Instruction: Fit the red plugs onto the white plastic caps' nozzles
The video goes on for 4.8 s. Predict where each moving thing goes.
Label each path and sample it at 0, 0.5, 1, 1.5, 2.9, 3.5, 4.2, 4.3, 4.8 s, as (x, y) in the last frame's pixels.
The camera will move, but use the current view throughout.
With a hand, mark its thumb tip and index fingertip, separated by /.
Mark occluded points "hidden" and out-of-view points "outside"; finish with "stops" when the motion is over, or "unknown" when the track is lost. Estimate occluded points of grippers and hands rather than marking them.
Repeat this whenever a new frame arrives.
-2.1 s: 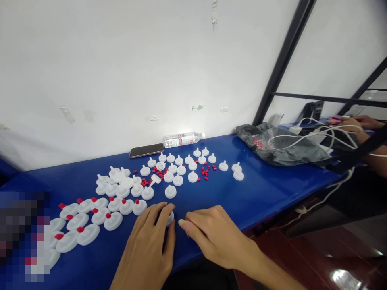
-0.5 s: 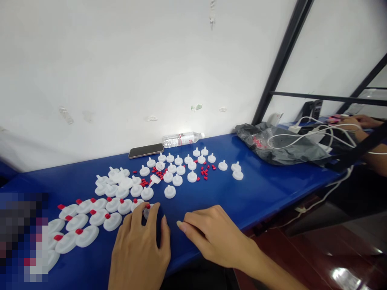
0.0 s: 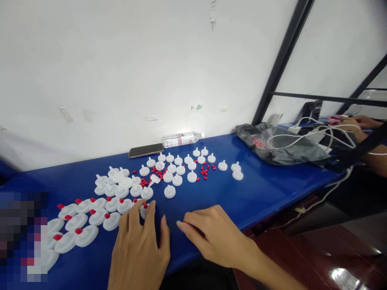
white plastic nozzle cap: (169, 192) (169, 192) (169, 191) (166, 216) (170, 217) (170, 220) (172, 229) (172, 230) (174, 235)
small red plug: (198, 180) (198, 180) (198, 180) (198, 180) (205, 196) (198, 205) (185, 221) (185, 223) (184, 227)
left hand: (162, 221)/(157, 206) (162, 219)/(158, 199) (160, 219)/(158, 196) (166, 219)/(162, 203) (169, 218)/(167, 210) (170, 220)/(170, 211) (173, 227)/(173, 225) (173, 227)/(173, 228) (175, 232)/(178, 230)
right hand: (181, 224)/(195, 237) (180, 225)/(190, 236) (174, 228)/(165, 200) (192, 229)/(178, 236) (195, 200)/(201, 202) (193, 213)/(183, 212) (184, 225)/(182, 228) (185, 226)/(186, 234) (189, 226)/(197, 240)

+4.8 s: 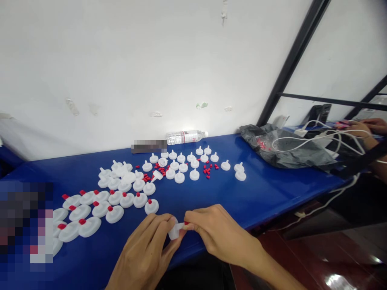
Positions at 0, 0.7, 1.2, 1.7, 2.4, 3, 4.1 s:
white plastic nozzle cap: (152, 207) (152, 207) (152, 207) (138, 212) (134, 213) (130, 217) (127, 220)
white plastic nozzle cap: (175, 231) (177, 222) (173, 215) (155, 211) (155, 208) (147, 211) (145, 211)
small red plug: (186, 224) (178, 216) hidden hidden (153, 204) (144, 205) (142, 207)
left hand: (176, 228)/(180, 227) (176, 223)/(182, 209) (169, 219)/(178, 202) (159, 213)/(158, 198) (164, 215)/(164, 199) (157, 214)/(152, 201) (159, 213)/(159, 199)

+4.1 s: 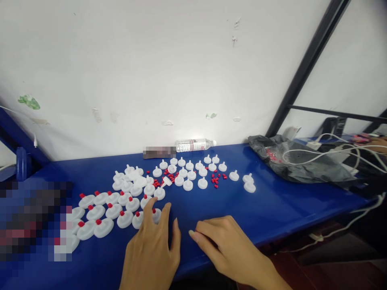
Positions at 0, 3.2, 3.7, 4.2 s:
white plastic nozzle cap: (203, 183) (184, 224) (193, 224) (183, 217)
left hand: (169, 219)/(169, 204) (180, 231)/(184, 216) (193, 229)/(187, 214) (174, 224)/(184, 210)
right hand: (193, 233)/(206, 248) (214, 191)/(218, 198) unknown

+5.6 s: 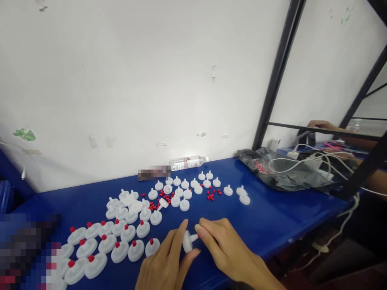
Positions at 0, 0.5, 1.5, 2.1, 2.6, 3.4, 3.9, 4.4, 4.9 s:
white plastic nozzle cap: (188, 241) (191, 245) (187, 248) (185, 246) (182, 243) (170, 236) stops
white plastic nozzle cap: (244, 199) (244, 199) (244, 199) (244, 199) (244, 199) (244, 199) (199, 258) (197, 254) (198, 252)
small red plug: hidden hidden hidden hidden hidden hidden (220, 192) (220, 192) (213, 206)
left hand: (194, 251)/(187, 224) (195, 256)/(189, 231) (193, 252)/(196, 240) (184, 247)/(189, 236) (180, 246)/(184, 221) (171, 237)/(175, 225) (196, 262)/(199, 236) (195, 258)/(199, 241) (193, 256)/(199, 238)
right hand: (196, 228)/(206, 245) (197, 228)/(208, 246) (192, 236)/(203, 253) (189, 235)/(202, 252) (189, 239)/(202, 255) (241, 189)/(244, 196) (198, 249)/(200, 253) (223, 194)/(219, 193) (220, 198)/(217, 199)

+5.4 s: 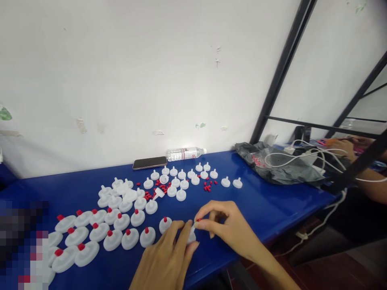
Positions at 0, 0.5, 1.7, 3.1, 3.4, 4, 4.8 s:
white plastic nozzle cap: (148, 236) (148, 236) (148, 236) (148, 236) (148, 236) (148, 236) (135, 242)
white plastic nozzle cap: (166, 225) (166, 225) (166, 225) (166, 225) (166, 225) (159, 225) (131, 228)
white plastic nozzle cap: (191, 234) (187, 238) (188, 245) (192, 222) (193, 222) (172, 223) (146, 220)
small red plug: (146, 230) (146, 230) (146, 230) (146, 230) (146, 230) (146, 230) (134, 236)
small red plug: (165, 219) (165, 219) (165, 219) (165, 219) (165, 219) (158, 219) (129, 222)
small red plug: (198, 220) (194, 230) hidden (193, 216) (194, 217) (172, 218) (145, 214)
left hand: (190, 243)/(193, 225) (188, 240)/(189, 220) (184, 253)/(191, 242) (182, 241)/(188, 226) (181, 249)/(194, 239) (182, 242)/(189, 224) (168, 233)/(173, 221)
right hand: (193, 222)/(195, 222) (190, 231)/(193, 233) (191, 235)/(203, 247) (194, 221)/(206, 236) (200, 208)/(204, 227) (194, 216)/(197, 233) (186, 218)/(183, 218)

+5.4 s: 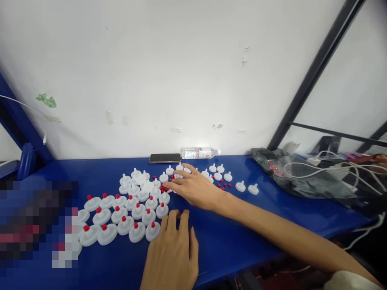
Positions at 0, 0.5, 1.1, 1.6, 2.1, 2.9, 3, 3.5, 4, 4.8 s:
white plastic nozzle cap: (176, 188) (176, 189) (189, 197) (192, 223) (194, 223) (193, 223) (194, 224) (196, 225) (196, 228) (194, 213)
small red plug: hidden hidden hidden hidden (223, 189) (211, 204) (206, 208) (203, 219) hidden hidden
left hand: (185, 227)/(188, 212) (184, 226)/(187, 207) (190, 224)/(182, 198) (189, 228)/(198, 209) (191, 228)/(198, 208) (190, 227)/(195, 210) (191, 228)/(196, 209) (190, 230)/(195, 209) (201, 231)/(200, 222) (191, 234)/(192, 220)
right hand: (182, 189)/(165, 185) (185, 196)/(173, 185) (188, 206)/(184, 194) (218, 199)/(215, 198) (225, 191)/(224, 191) (209, 206)/(206, 206) (203, 211)/(203, 212) (201, 218)/(207, 226) (196, 213)/(207, 229) (194, 201)/(204, 219)

